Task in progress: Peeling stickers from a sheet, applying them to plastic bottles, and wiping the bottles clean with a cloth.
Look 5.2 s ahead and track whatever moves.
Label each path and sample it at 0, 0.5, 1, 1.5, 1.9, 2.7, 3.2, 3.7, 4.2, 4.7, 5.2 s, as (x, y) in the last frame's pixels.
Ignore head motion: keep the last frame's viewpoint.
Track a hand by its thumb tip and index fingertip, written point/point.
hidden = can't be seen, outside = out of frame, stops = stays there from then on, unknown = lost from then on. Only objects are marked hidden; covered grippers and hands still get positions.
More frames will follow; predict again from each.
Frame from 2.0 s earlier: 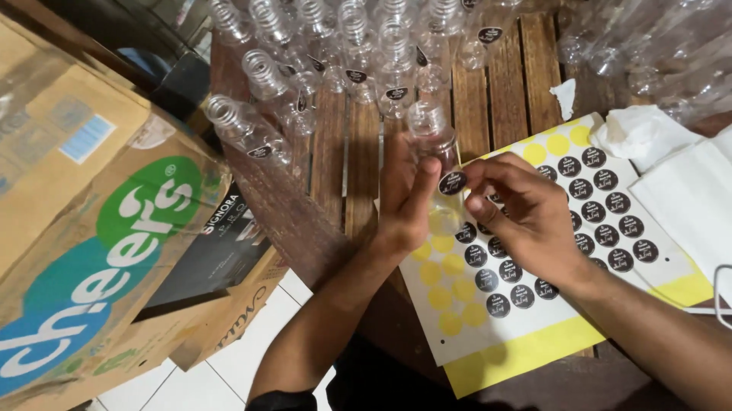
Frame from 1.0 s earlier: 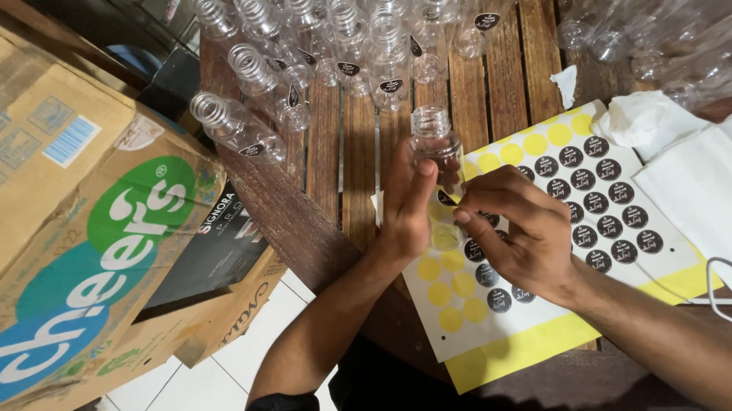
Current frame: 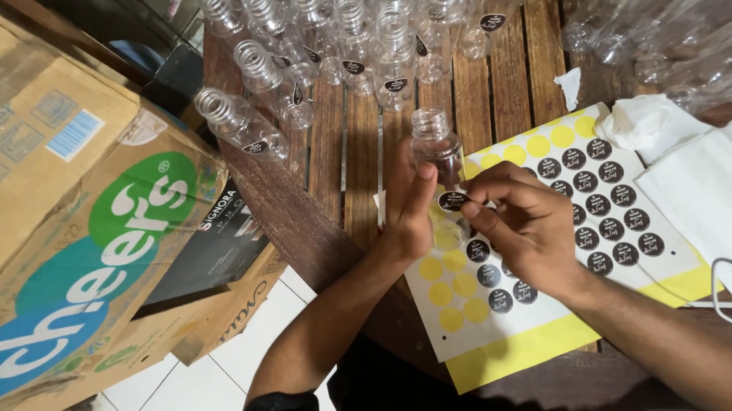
left hand: (429, 165)/(447, 135) (429, 171)/(449, 151) (429, 171)/(446, 150) (430, 172)/(449, 154) (434, 174)/(449, 154) (434, 177)/(449, 156) (431, 177)/(447, 146) (454, 208)/(439, 144) (449, 208)/(438, 144) (445, 208)/(437, 143) (442, 217)/(440, 137)

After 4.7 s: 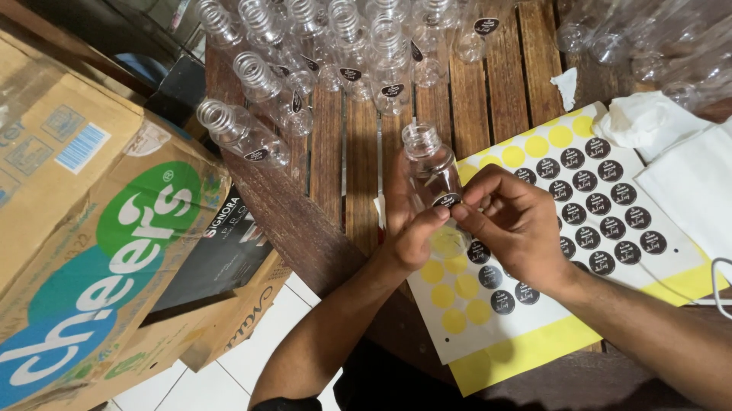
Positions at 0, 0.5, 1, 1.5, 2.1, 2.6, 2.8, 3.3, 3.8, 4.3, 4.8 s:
clear plastic bottle: (435, 188) (439, 188) (445, 190) (448, 193) (446, 191) (443, 191) (436, 188) (422, 179) (393, 147) (480, 132) (473, 145)
round black sticker: (446, 202) (448, 204) (453, 207) (455, 207) (457, 207) (450, 206) (438, 199) (426, 192) (393, 170) (460, 128) (454, 143)
crumpled white cloth: (645, 122) (645, 122) (645, 122) (645, 122) (645, 122) (645, 122) (645, 122) (645, 122) (645, 122) (621, 121) (535, 131)
left hand: (442, 211)/(433, 148) (440, 220)/(436, 142) (460, 224)/(446, 141) (462, 204)/(459, 156) (451, 187)/(458, 160) (443, 187)/(464, 149) (409, 178)/(439, 134) (455, 197)/(426, 139) (420, 158)/(376, 100) (480, 119)/(491, 95) (447, 122)/(480, 112)
right hand: (455, 212)/(459, 208) (459, 216)/(468, 197) (469, 196)/(473, 197) (461, 207)/(470, 199) (449, 235)/(470, 205) (452, 236)/(467, 205) (458, 227)/(469, 201) (476, 170)/(466, 191) (506, 153)/(497, 157) (612, 139)/(600, 109) (517, 155)/(510, 127)

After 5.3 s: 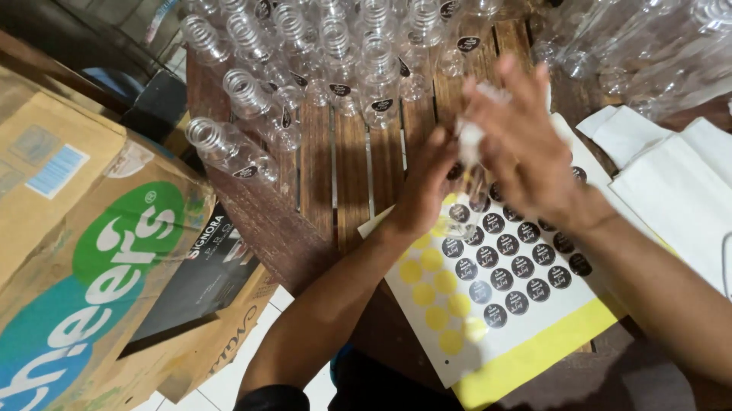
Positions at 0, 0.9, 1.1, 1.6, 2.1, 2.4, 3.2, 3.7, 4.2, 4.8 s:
clear plastic bottle: (467, 177) (460, 168) (456, 148) (449, 146) (452, 149) (454, 170) (457, 176) (459, 176) (468, 154) (468, 149)
round black sticker: (454, 171) (441, 162) (440, 161) (437, 159) (435, 156) (434, 155) hidden hidden (449, 147) (453, 143)
crumpled white cloth: (474, 131) (469, 136) (430, 215) (448, 187) (429, 189) (468, 125) (473, 125) (482, 114) (461, 189) (458, 190)
left hand: (466, 144)/(482, 145) (443, 136)/(480, 125) (433, 131)/(454, 125) (422, 131)/(447, 108) (438, 139)/(466, 123) (431, 132)/(466, 130) (451, 136)/(474, 144) (442, 126)/(485, 152) (446, 136)/(471, 125) (447, 132)/(456, 143)
right hand: (489, 142)/(469, 97) (489, 145)/(450, 138) (466, 219)/(431, 208) (470, 225)/(453, 209) (448, 242)/(421, 236) (502, 196)/(472, 159) (494, 185)/(480, 173) (473, 169)/(460, 177) (470, 215)/(452, 214) (470, 215)/(451, 214)

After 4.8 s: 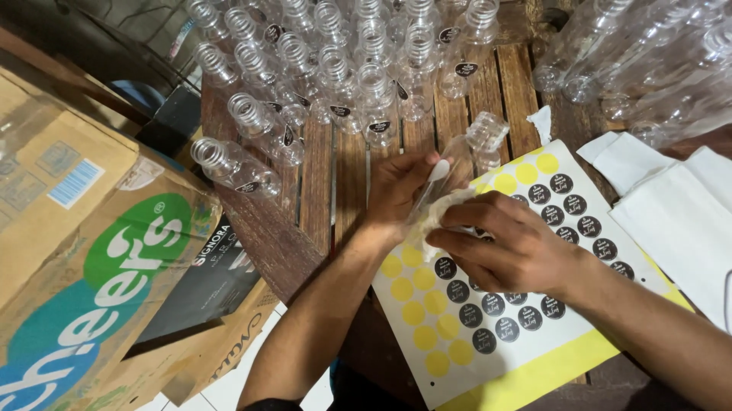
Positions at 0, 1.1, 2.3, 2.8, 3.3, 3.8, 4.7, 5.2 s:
clear plastic bottle: (454, 177) (458, 157) (451, 161) (468, 175) (463, 160) (457, 185) (457, 195) (464, 172)
round black sticker: (439, 170) (441, 154) (439, 158) (456, 174) hidden hidden hidden hidden
crumpled white cloth: (440, 217) (455, 185) (421, 205) (436, 216) (420, 193) (475, 128) (456, 156) (423, 194)
left hand: (434, 160)/(444, 170) (433, 152)/(463, 158) (429, 157)/(450, 158) (440, 158)/(441, 208) (444, 154)/(463, 163) (439, 165)/(466, 167) (435, 182)/(452, 186) (421, 170)/(450, 174)
right hand: (453, 241)/(433, 240) (458, 214)/(445, 212) (464, 231)/(443, 232) (477, 241)/(439, 260) (473, 231)/(439, 213) (474, 150)/(479, 159) (478, 201)/(441, 207) (476, 230)/(458, 242)

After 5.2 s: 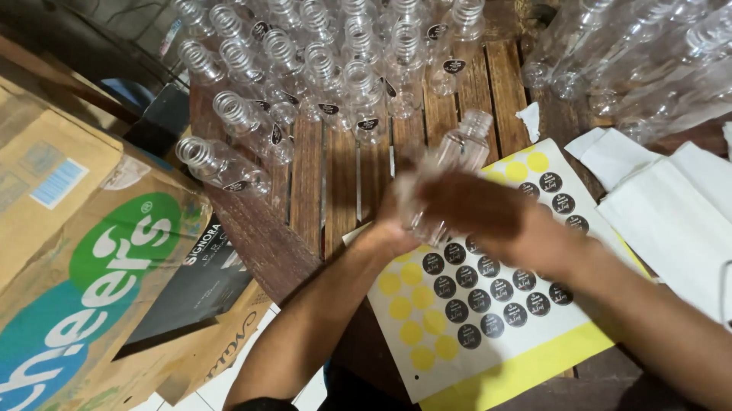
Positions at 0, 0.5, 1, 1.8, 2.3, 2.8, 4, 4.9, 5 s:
clear plastic bottle: (454, 168) (449, 172) (443, 169) (455, 171) (460, 175) (462, 178) (458, 208) (456, 185) (456, 182)
crumpled white cloth: (412, 188) (401, 204) (389, 225) (402, 204) (400, 226) (404, 232) (510, 167) (544, 107) (536, 102)
left hand: (412, 165)/(441, 170) (432, 161)/(468, 174) (431, 165)/(456, 179) (458, 166)/(479, 170) (431, 177)/(467, 161) (439, 174)/(467, 176) (450, 186)/(489, 192) (435, 165)/(471, 170) (434, 163)/(470, 166)
right hand: (464, 224)/(446, 236) (435, 220)/(410, 225) (418, 259)/(405, 265) (452, 249)/(440, 248) (418, 269)/(413, 266) (434, 250)/(429, 255) (506, 177)/(488, 173) (594, 106)/(558, 89) (599, 92)/(553, 83)

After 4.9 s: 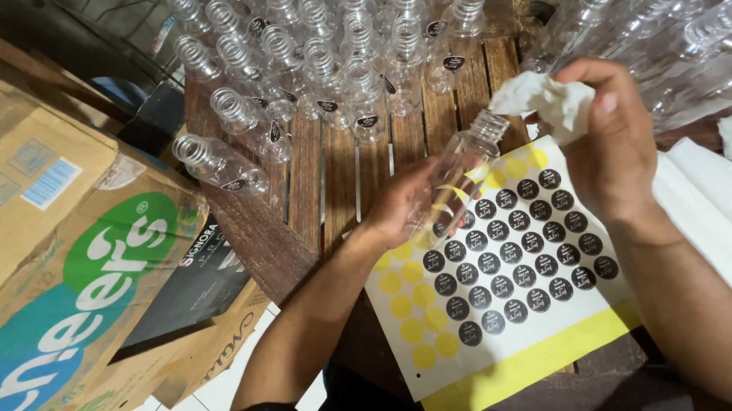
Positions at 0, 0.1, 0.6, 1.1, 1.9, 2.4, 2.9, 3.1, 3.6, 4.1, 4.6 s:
clear plastic bottle: (456, 183) (456, 180) (452, 179) (437, 160) (432, 157) (441, 164) (424, 155) (432, 156) (460, 182) (463, 211) (476, 199)
crumpled white cloth: (547, 103) (539, 98) (506, 116) (476, 165) (472, 181) (480, 162) (494, 131) (516, 118) (483, 114) (492, 154) (497, 145)
left hand: (435, 163)/(471, 168) (434, 161)/(471, 163) (427, 156)/(468, 165) (450, 184)/(454, 152) (450, 180)/(446, 150) (462, 185)/(455, 155) (450, 170)/(439, 143) (455, 173)/(448, 149) (474, 197)/(481, 177) (479, 221)/(489, 212) (498, 220)/(486, 200)
right hand: (598, 102)/(561, 85) (604, 87)/(555, 79) (506, 152)/(522, 116) (470, 204)/(473, 184) (495, 195)/(484, 183) (493, 182)/(491, 172) (528, 120)/(527, 130) (555, 98)/(555, 107) (495, 153)/(480, 137) (495, 156)/(492, 133) (502, 146)/(513, 129)

